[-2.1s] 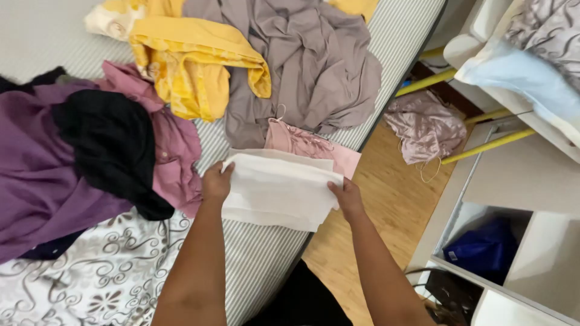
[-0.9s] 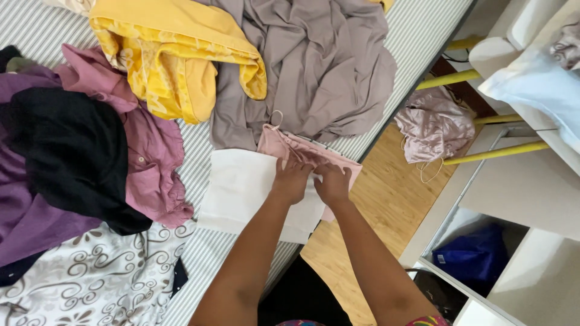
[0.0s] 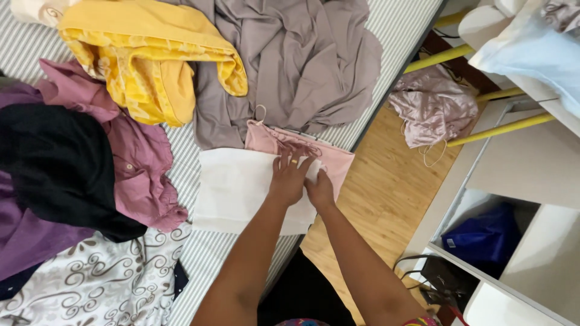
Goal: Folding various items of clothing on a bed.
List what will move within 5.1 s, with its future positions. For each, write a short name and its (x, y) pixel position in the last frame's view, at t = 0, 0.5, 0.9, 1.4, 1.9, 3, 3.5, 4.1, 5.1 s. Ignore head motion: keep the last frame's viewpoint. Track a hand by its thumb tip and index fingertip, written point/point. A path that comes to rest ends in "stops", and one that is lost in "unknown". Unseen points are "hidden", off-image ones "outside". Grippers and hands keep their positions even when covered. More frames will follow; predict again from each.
white cloth garment: (254, 190) (283, 186) (317, 160) (293, 189) (281, 202) (286, 200) (323, 156) (306, 166) (302, 173)
left hand: (301, 179)/(312, 156) (290, 178)/(295, 158) (274, 126)/(288, 113) (239, 212)/(245, 206) (227, 231)/(227, 228) (254, 199)/(242, 192) (281, 144)/(281, 136) (266, 194)/(258, 181) (268, 187)/(257, 185)
right hand: (304, 181)/(313, 173) (305, 180)/(309, 166) (376, 166)/(381, 159) (308, 248)/(307, 240) (288, 264)/(285, 260) (301, 217)/(305, 213) (366, 168)/(372, 159) (322, 210)/(325, 208) (327, 201)/(326, 201)

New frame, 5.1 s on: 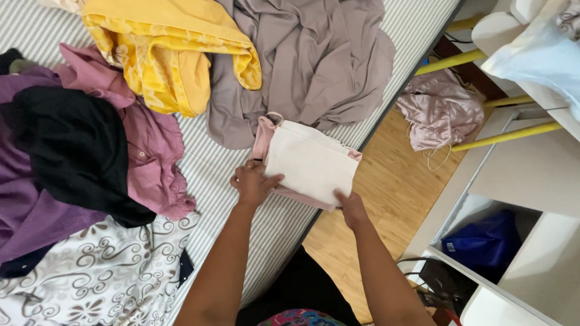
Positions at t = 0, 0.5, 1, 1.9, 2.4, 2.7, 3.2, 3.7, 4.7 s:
white cloth garment: (311, 162) (341, 151) (349, 162) (357, 129) (304, 162) (307, 164) (317, 165) (315, 164) (428, 177)
left hand: (278, 174)/(267, 171) (303, 146)/(300, 133) (313, 139)/(307, 132) (317, 126)/(318, 109) (264, 180)/(260, 167) (287, 164)/(266, 151) (295, 171)/(303, 159) (295, 183)/(309, 174) (384, 172)/(391, 148)
right hand: (334, 191)/(333, 191) (384, 165)/(382, 150) (390, 167)/(396, 153) (390, 159)/(402, 141) (322, 199)/(325, 190) (331, 177)/(334, 175) (340, 176)/(340, 162) (334, 177)/(344, 168) (497, 202)/(511, 196)

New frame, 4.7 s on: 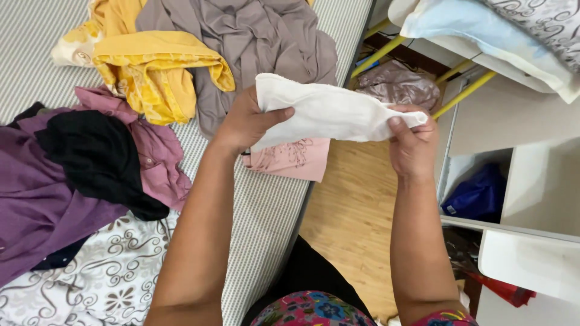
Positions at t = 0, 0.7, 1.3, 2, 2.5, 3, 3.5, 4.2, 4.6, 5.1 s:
white cloth garment: (331, 112) (311, 121) (279, 165) (274, 163) (284, 162) (282, 164) (290, 164) (286, 158) (286, 140) (286, 140)
left hand: (292, 112)/(294, 96) (265, 125)/(271, 112) (252, 149)/(252, 150) (250, 169)/(226, 160) (252, 172)/(250, 160) (264, 137)/(249, 136) (260, 134)/(249, 125) (260, 161)/(251, 141) (224, 179)/(214, 160) (145, 212)/(121, 197)
right hand: (392, 119)/(398, 111) (361, 135)/(365, 120) (312, 159)/(310, 150) (294, 166)/(305, 165) (306, 162)/(312, 157) (307, 159)/(311, 156) (309, 151)/(320, 143) (269, 166)/(274, 143) (226, 177)/(219, 158) (147, 210)/(127, 196)

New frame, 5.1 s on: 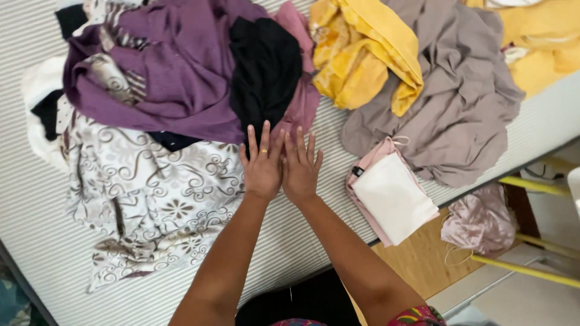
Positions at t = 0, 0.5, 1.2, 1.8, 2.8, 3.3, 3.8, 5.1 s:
black T-shirt: (265, 72) (265, 72) (276, 84) (310, 154) (350, 197) (353, 211) (356, 233) (401, 283)
left hand: (282, 157)/(282, 130) (241, 138)/(243, 113) (274, 159)/(274, 150) (326, 217)/(326, 214) (379, 304)/(390, 296) (393, 303)/(403, 295) outside/(437, 297) (400, 300)/(408, 280)
right hand: (284, 158)/(286, 134) (248, 148)/(248, 115) (280, 164)/(279, 157) (357, 217)/(354, 214) (380, 255)/(376, 248) (407, 286)/(418, 276) (413, 290)/(412, 281) outside/(481, 318)

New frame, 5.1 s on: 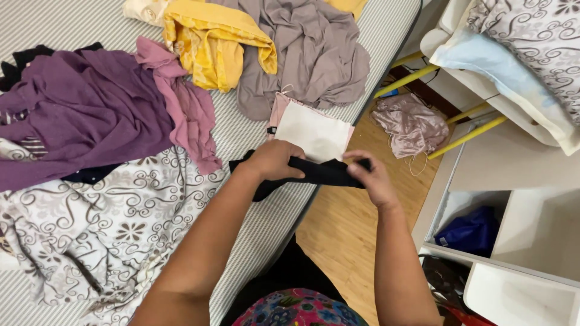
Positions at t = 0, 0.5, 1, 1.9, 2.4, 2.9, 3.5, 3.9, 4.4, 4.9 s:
black T-shirt: (304, 172) (298, 156) (293, 121) (281, 167) (276, 168) (271, 172) (268, 172) (269, 170) (273, 166) (305, 64)
left hand: (300, 179)/(300, 164) (257, 112)/(259, 108) (231, 131)/(234, 127) (231, 223)/(227, 209) (247, 162)/(238, 142) (230, 153)/(218, 148) (211, 154)/(202, 154) (207, 147)/(203, 150) (197, 126)/(192, 133) (198, 10)/(202, 18)
right hand: (358, 163)/(356, 153) (358, 155)/(361, 151) (351, 168)/(346, 163) (322, 220)/(317, 212) (310, 182)/(315, 171) (332, 162)/(338, 151) (333, 159)/(337, 157) (329, 166)/(331, 164) (357, 156)/(356, 153) (424, 78)/(432, 69)

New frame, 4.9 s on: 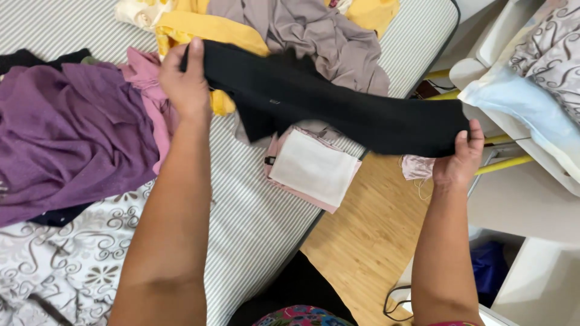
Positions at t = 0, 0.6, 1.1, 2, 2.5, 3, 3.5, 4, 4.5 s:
black T-shirt: (322, 101) (289, 160) (290, 164) (289, 168) (288, 170) (294, 168) (291, 172) (291, 182) (289, 184)
left hand: (198, 42)/(203, 49) (210, 182)/(201, 181) (205, 192)/(202, 187) (215, 194)/(209, 188) (287, 202)/(281, 175) (302, 155)/(307, 137) (296, 141)/(297, 139) (264, 155)/(263, 152) (250, 192)/(257, 184)
right hand: (461, 132)/(472, 122) (365, 197)/(368, 190) (369, 198)/(375, 192) (357, 204)/(374, 187) (304, 210)/(306, 186) (315, 163)/(314, 146) (310, 146)/(314, 143) (365, 182)/(364, 173) (363, 204)/(361, 197)

